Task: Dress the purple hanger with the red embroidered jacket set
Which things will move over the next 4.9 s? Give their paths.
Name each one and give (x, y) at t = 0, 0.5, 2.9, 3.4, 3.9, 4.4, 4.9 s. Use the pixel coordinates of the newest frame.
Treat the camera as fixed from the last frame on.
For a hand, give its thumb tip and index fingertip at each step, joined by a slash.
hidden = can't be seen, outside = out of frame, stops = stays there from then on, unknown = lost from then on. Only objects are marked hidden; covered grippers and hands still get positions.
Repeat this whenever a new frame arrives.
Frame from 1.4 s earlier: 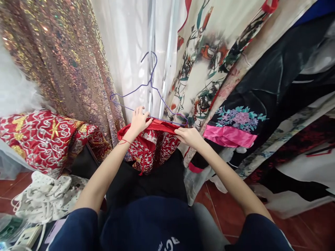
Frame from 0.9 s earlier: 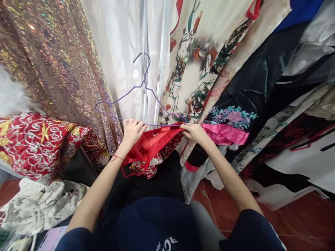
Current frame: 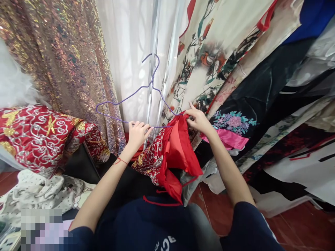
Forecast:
red embroidered skirt with drawstring: (169, 155) (167, 155) (146, 138) (149, 135) (147, 137) (143, 136) (143, 136)
left hand: (152, 128)/(149, 130) (150, 126)/(146, 129) (110, 96)/(109, 97) (116, 91)/(115, 93) (110, 102)/(112, 97) (113, 111)/(121, 104) (122, 104)/(115, 108)
right hand: (187, 119)/(183, 121) (175, 117)/(173, 119) (175, 120)/(176, 117) (182, 105)/(180, 105) (153, 120)/(148, 116) (141, 102)/(139, 104) (135, 98)/(131, 98)

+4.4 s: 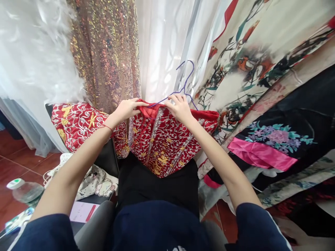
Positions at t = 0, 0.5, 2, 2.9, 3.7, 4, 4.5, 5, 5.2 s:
red embroidered skirt with drawstring: (165, 138) (166, 138) (166, 139) (172, 136) (170, 138) (169, 137) (177, 139) (173, 136) (174, 135)
left hand: (141, 111)/(148, 105) (151, 105)/(143, 108) (155, 105)/(152, 110) unknown
right hand: (168, 105)/(165, 107) (163, 100)/(159, 100) (180, 94)/(177, 94) (206, 106)/(202, 104) (167, 104)/(163, 106) (164, 103)/(160, 105) (166, 125)/(163, 124) (152, 141)/(152, 144) (153, 142)/(152, 146)

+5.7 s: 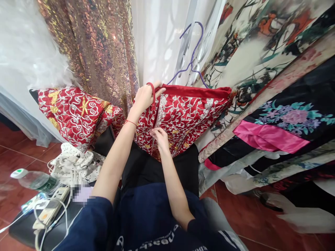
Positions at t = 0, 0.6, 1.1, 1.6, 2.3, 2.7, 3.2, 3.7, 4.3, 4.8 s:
left hand: (162, 89)/(161, 91) (162, 89)/(161, 90) (163, 89)/(162, 90) (162, 89)/(162, 91) (162, 89)/(161, 90) (160, 89)/(159, 86) (154, 134)/(151, 131) (154, 129)/(153, 131) (149, 119)/(146, 120) (145, 80)/(143, 83)
right hand: (153, 129)/(153, 131) (153, 128)/(154, 131) (154, 126)/(154, 130) (155, 125)/(156, 129) (154, 122)/(155, 124) (155, 123)/(155, 126) (152, 125)/(152, 128) (151, 108)/(150, 113) (165, 99)/(168, 104) (215, 102)/(213, 103)

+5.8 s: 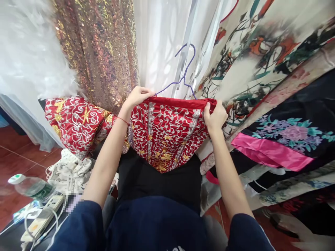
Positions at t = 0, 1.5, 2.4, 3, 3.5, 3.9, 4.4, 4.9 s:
red embroidered skirt with drawstring: (169, 130) (171, 125) (174, 122) (176, 122) (178, 121) (177, 118) (176, 115) (174, 113)
left hand: (149, 87)/(146, 93) (148, 121)/(149, 121) (150, 133)/(152, 131) (144, 134)/(141, 132) (147, 139)/(149, 138) (145, 133)/(148, 131) (141, 132)/(137, 128) (141, 127)/(140, 121)
right hand: (208, 104)/(210, 104) (149, 122)/(149, 123) (152, 132)/(149, 131) (153, 134)/(150, 132) (149, 132)/(148, 130) (147, 131)/(143, 131) (146, 132)/(141, 128) (149, 129)/(146, 132)

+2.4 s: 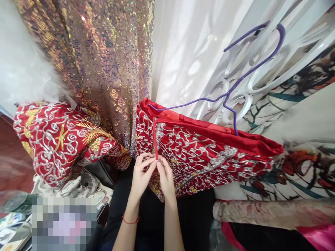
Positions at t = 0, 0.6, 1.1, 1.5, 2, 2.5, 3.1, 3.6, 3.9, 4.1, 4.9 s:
red embroidered skirt with drawstring: (194, 153) (197, 153) (200, 153) (200, 151) (200, 149) (199, 147) (198, 148) (199, 148) (199, 147) (199, 149) (190, 152)
left hand: (156, 162)/(158, 160) (146, 161)/(144, 155) (150, 169)/(154, 166) (149, 163)/(153, 157) (143, 164)/(138, 158) (143, 158)/(143, 146) (148, 163)/(151, 170) (143, 162)/(151, 167) (143, 165)/(140, 154) (152, 170)/(151, 158) (127, 126)/(131, 129)
right hand: (158, 162)/(154, 157) (159, 165)/(156, 161) (154, 162)/(154, 154) (151, 165)/(145, 162) (149, 163)/(144, 155) (155, 165)/(149, 169) (156, 164)/(154, 167) (149, 172)/(150, 168) (157, 165)/(159, 164) (161, 163)/(161, 165) (206, 146)/(200, 152)

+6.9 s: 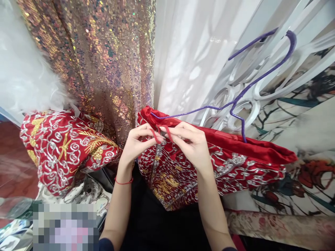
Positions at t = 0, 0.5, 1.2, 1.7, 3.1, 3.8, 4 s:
red embroidered skirt with drawstring: (210, 162) (206, 163) (200, 169) (197, 167) (199, 157) (198, 175) (190, 190)
left hand: (162, 137)/(161, 139) (165, 134)/(162, 137) (142, 116)/(143, 115) (140, 119)/(142, 117) (148, 107)/(150, 115) (158, 142)/(151, 123) (125, 163)/(109, 136)
right hand: (169, 134)/(159, 132) (165, 130)/(160, 130) (186, 129)/(180, 128) (182, 141)/(176, 135) (272, 150)/(271, 157) (264, 177)/(274, 164) (239, 185)/(232, 174)

